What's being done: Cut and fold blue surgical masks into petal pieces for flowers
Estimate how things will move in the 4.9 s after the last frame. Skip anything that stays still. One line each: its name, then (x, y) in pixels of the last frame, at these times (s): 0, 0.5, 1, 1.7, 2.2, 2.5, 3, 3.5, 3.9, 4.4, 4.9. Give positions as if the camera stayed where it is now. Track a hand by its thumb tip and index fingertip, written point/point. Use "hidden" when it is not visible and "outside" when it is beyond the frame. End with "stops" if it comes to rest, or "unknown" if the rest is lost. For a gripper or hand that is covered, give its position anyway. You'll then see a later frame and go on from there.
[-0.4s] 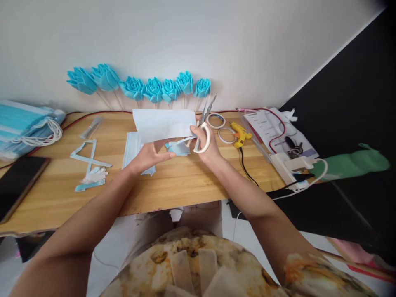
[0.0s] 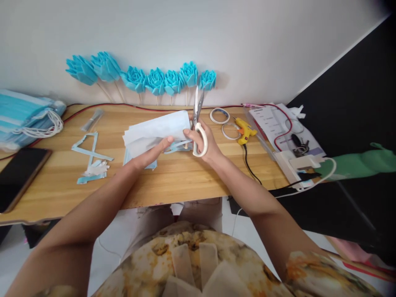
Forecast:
pale blue pleated mask sheet: (158, 132) (153, 127) (144, 121) (127, 116) (132, 116) (143, 120) stops
white-handled scissors: (196, 122) (190, 126) (193, 124) (183, 132) (177, 135) (178, 133) (181, 130) stops
right hand: (183, 129)/(185, 120) (174, 136)/(180, 125) (180, 132)/(183, 120) (177, 137)/(171, 133) (173, 138)/(169, 142) (174, 138)/(168, 137) (177, 134)/(171, 133) stops

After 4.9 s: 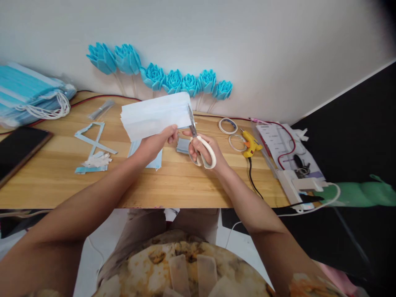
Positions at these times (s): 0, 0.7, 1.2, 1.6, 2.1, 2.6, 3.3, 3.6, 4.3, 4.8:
pale blue pleated mask sheet: (156, 116) (153, 113) (158, 115) (161, 118) (161, 119) (162, 119) (165, 118) (165, 118) (162, 114) (162, 112)
left hand: (177, 125)/(173, 139) (173, 122)/(169, 137) (177, 126)/(172, 141) (179, 128)/(173, 143) (181, 129)/(175, 144) (181, 129)/(175, 144) (176, 118)/(175, 139) (176, 118)/(174, 140) (166, 108)/(170, 128) (162, 106)/(172, 127)
right hand: (190, 138)/(182, 135) (189, 138)/(181, 134) (193, 137)/(187, 143) (194, 136)/(190, 144) (194, 135)/(192, 146) (194, 135)/(193, 147) (194, 134)/(194, 146) (193, 135)/(195, 146) (197, 134)/(194, 143) (196, 134)/(192, 142)

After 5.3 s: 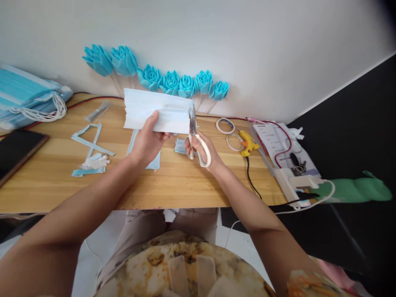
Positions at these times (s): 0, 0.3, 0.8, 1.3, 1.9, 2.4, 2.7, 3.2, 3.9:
pale blue pleated mask sheet: (158, 111) (157, 111) (164, 119) (169, 124) (169, 123) (169, 123) (169, 123) (160, 125) (153, 117)
white-handled scissors: (192, 131) (191, 132) (196, 130) (200, 129) (201, 129) (200, 129) (200, 129) (193, 133) (191, 135)
left hand: (157, 104)/(168, 118) (155, 105)/(165, 114) (165, 113)/(168, 128) (173, 122)/(170, 139) (173, 122)/(170, 139) (174, 122)/(171, 138) (176, 122)/(172, 140) (174, 121)/(176, 133) (168, 124)/(164, 122)
right hand: (190, 137)/(187, 141) (190, 137)/(183, 135) (192, 135)/(187, 138) (196, 130)/(191, 137) (195, 130)/(194, 141) (196, 129)/(195, 142) (195, 130)/(196, 143) (183, 139)/(190, 146) (182, 141)/(179, 135)

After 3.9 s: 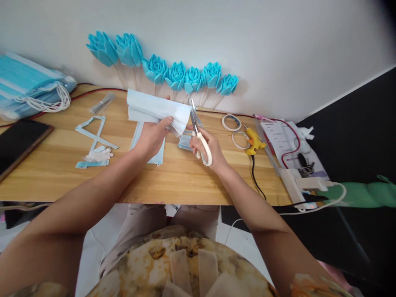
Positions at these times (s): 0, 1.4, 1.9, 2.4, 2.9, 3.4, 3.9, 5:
pale blue pleated mask sheet: (158, 111) (171, 111) (189, 133) (185, 129) (177, 125) (180, 125) (182, 120) (181, 110)
white-handled scissors: (197, 130) (213, 121) (214, 124) (217, 123) (204, 127) (205, 127) (215, 123) (206, 126)
left hand: (174, 118)/(170, 116) (179, 122)/(177, 121) (188, 124)/(184, 134) (174, 108)/(170, 123) (172, 104)/(171, 119) (171, 105)/(173, 120) unknown
right hand: (188, 137)/(184, 130) (203, 129)/(204, 119) (198, 131)/(202, 121) (202, 128)/(207, 121) (192, 135)/(193, 124) (191, 137)/(194, 128) (199, 130)/(203, 118) (191, 135)/(196, 122)

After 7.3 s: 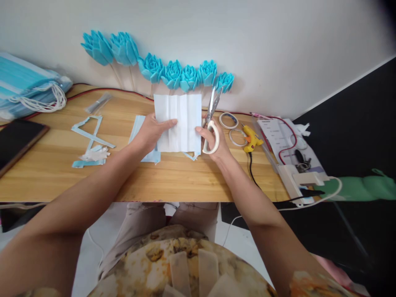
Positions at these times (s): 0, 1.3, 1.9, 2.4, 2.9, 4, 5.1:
pale blue pleated mask sheet: (178, 123) (183, 132) (185, 141) (183, 136) (178, 132) (184, 134) (182, 130)
white-handled scissors: (209, 120) (216, 117) (213, 120) (216, 117) (204, 122) (208, 120) (203, 122)
left hand: (181, 121)/(176, 114) (171, 111)/(175, 120) (180, 118)/(177, 128) unknown
right hand: (196, 127)/(198, 118) (204, 120)/(203, 111) (199, 124)/(203, 116) (202, 122)/(206, 113) (191, 130)/(196, 127) (197, 127)/(197, 122) (191, 131)/(193, 127)

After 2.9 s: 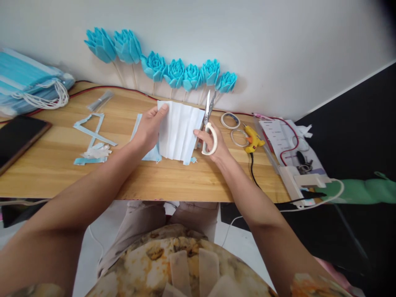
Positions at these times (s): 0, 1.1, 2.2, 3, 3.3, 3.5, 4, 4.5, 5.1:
pale blue pleated mask sheet: (180, 131) (186, 133) (184, 129) (183, 129) (183, 130) (182, 130) (181, 128) (161, 105) (140, 92)
white-handled scissors: (206, 121) (210, 119) (205, 122) (204, 122) (204, 123) (203, 123) (205, 122) (202, 121) (187, 134)
right hand: (193, 129)/(198, 127) (199, 126)/(199, 121) (193, 130)/(195, 126) (193, 131)/(196, 127) (192, 132)/(194, 127) (191, 132)/(193, 124) (192, 130)/(193, 119) (196, 124)/(190, 119) (182, 145)/(177, 139)

